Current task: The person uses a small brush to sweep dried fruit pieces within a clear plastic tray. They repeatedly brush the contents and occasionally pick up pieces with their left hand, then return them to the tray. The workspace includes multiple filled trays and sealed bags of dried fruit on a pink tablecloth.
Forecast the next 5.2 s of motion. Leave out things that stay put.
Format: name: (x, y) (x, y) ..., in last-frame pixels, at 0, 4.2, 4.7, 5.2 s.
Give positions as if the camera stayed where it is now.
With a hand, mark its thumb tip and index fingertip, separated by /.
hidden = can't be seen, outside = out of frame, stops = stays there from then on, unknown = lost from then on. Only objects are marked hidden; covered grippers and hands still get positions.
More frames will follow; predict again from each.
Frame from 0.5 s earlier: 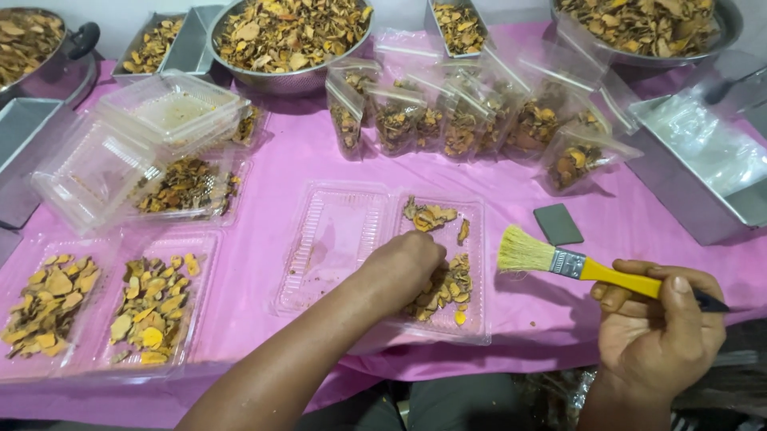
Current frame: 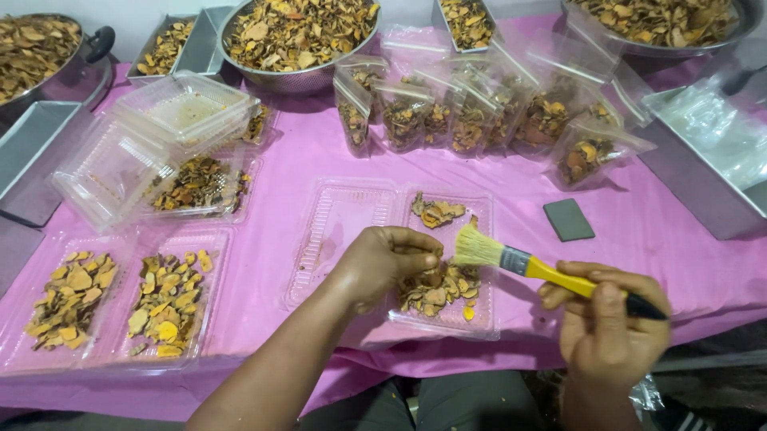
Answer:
yellow-handled brush: (551, 274) hidden (407, 273) (440, 250)
right hand: (598, 290)/(586, 283) (309, 402)/(301, 409) (429, 307)/(433, 285) (455, 232)/(422, 223)

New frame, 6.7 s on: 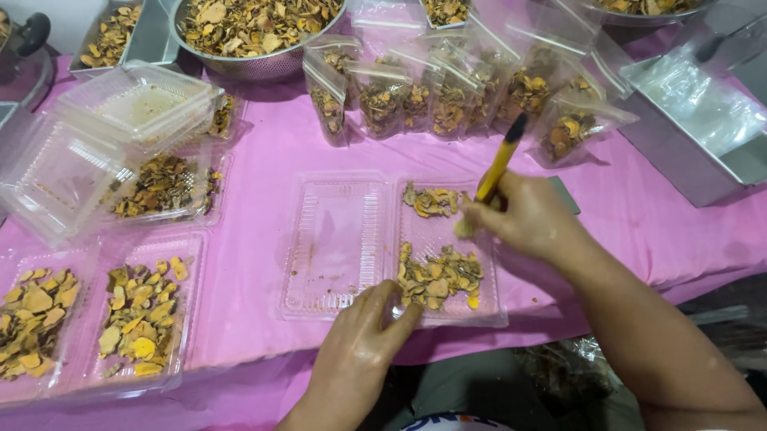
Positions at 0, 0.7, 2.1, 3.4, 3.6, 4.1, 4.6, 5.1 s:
yellow-handled brush: (493, 177) (487, 186) (532, 262) (541, 255) (548, 252) (604, 257) (590, 265) (563, 268)
left hand: (399, 324)/(414, 307) (410, 324)/(424, 308) (413, 328)/(427, 305) (407, 331)/(426, 302) (415, 326)/(429, 297) (437, 302)/(453, 300) (452, 259)/(458, 244) (435, 257)/(447, 235)
right hand: (461, 211)/(475, 213) (446, 224)/(448, 220) (488, 270)/(478, 249) (493, 262)/(482, 244) (498, 259)/(491, 238) (539, 258)/(535, 234) (530, 267)/(525, 242) (505, 275)/(498, 254)

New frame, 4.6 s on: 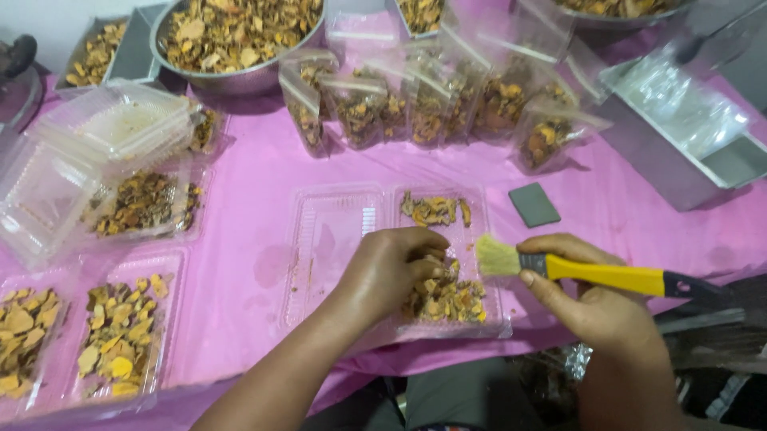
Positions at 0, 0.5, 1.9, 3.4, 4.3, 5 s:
yellow-handled brush: (585, 272) (557, 276) (516, 281) (609, 248) (588, 239) (534, 230)
small dried fruit piece: (439, 263) (429, 266) (426, 222) (449, 202) (444, 202) hidden
left hand: (445, 268)/(450, 253) (428, 266)/(441, 243) (417, 227)/(415, 203) (428, 213)/(445, 199) (434, 213)/(450, 197) (436, 263)/(434, 265)
right hand: (524, 275)/(519, 250) (498, 284)/(491, 262) (460, 289)/(453, 272) (548, 242)/(555, 221) (526, 233)/(533, 212) (488, 228)/(487, 205)

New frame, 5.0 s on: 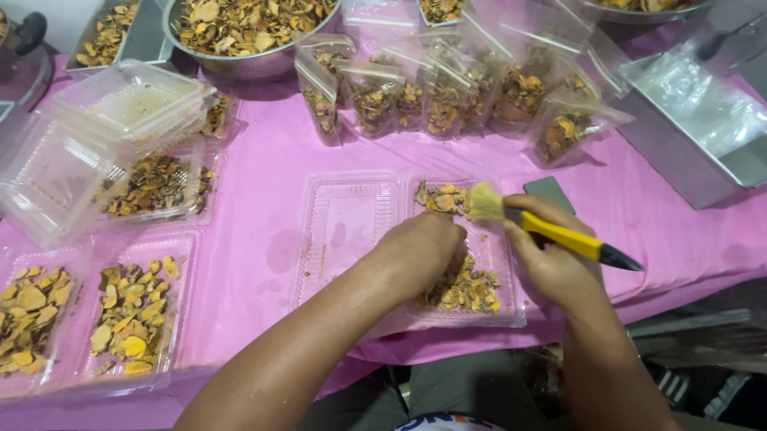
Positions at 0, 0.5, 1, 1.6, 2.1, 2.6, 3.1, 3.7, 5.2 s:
yellow-handled brush: (549, 229) (547, 229) (528, 244) (521, 244) (532, 241) (544, 250) (564, 254) (584, 259) (569, 268)
small dried fruit piece: hidden hidden hidden hidden hidden hidden hidden (448, 268) (432, 249)
left hand: (448, 259)/(444, 261) (439, 268)/(446, 271) (439, 297)/(432, 271) (440, 282)/(446, 281) (466, 302)/(474, 300) (463, 313)/(468, 313) (441, 298)/(453, 304) (449, 275)/(457, 267) (431, 243)/(435, 244)
right hand: (501, 225)/(502, 202) (504, 227)/(505, 204) (495, 233)/(498, 213) (490, 234)/(490, 213) (497, 232)/(497, 210) (502, 235)/(505, 216) (512, 239)/(522, 219) (523, 245)/(534, 220) (508, 265)/(504, 243)

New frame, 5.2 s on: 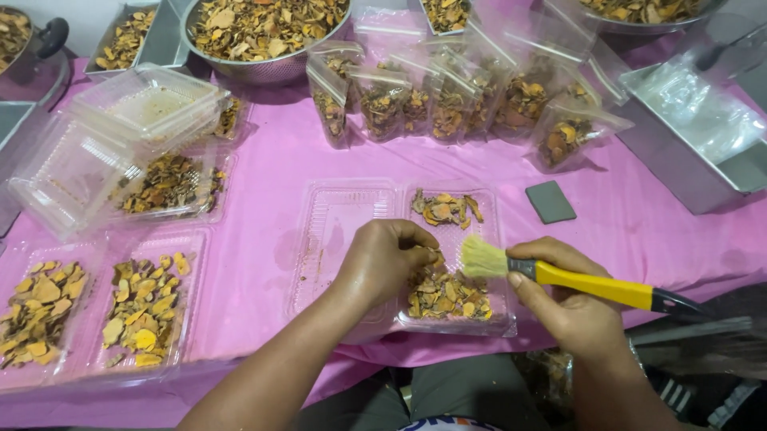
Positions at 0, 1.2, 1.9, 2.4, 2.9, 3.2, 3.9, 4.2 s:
yellow-handled brush: (573, 280) (574, 268) (547, 282) (598, 256) (601, 263) (598, 264) (524, 272) (502, 266)
small dried fruit piece: (436, 259) (436, 230) (437, 242) (436, 207) (442, 206) hidden hidden hidden
left hand: (436, 253)/(439, 253) (429, 229)/(431, 216) (431, 243)/(433, 231) (430, 201)/(433, 192) (420, 211)/(430, 216) (436, 207)/(442, 210) (442, 272)/(455, 247) (457, 264)/(466, 255)
right hand: (512, 276)/(508, 254) (513, 267)/(514, 244) (497, 279)/(493, 256) (542, 253)/(541, 232) (545, 255)/(548, 235) (542, 256)/(546, 235) (506, 250)/(502, 225) (488, 249)/(487, 222)

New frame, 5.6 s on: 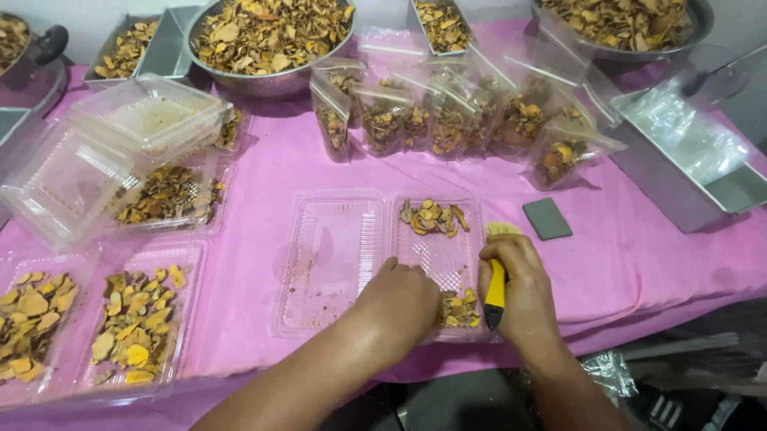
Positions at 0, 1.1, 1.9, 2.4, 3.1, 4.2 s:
yellow-handled brush: (496, 278) (507, 275) (565, 276) (535, 293) (536, 265) (566, 253)
left hand: (429, 321)/(422, 325) (425, 304)/(432, 304) (410, 292)/(417, 300) (427, 273)/(432, 265) (428, 272)/(428, 264) (426, 280)/(439, 266)
right hand: (490, 265)/(484, 257) (489, 256)/(490, 250) (533, 270)/(535, 258) (508, 292)/(503, 279) (507, 260)/(502, 251) (539, 243)/(531, 243)

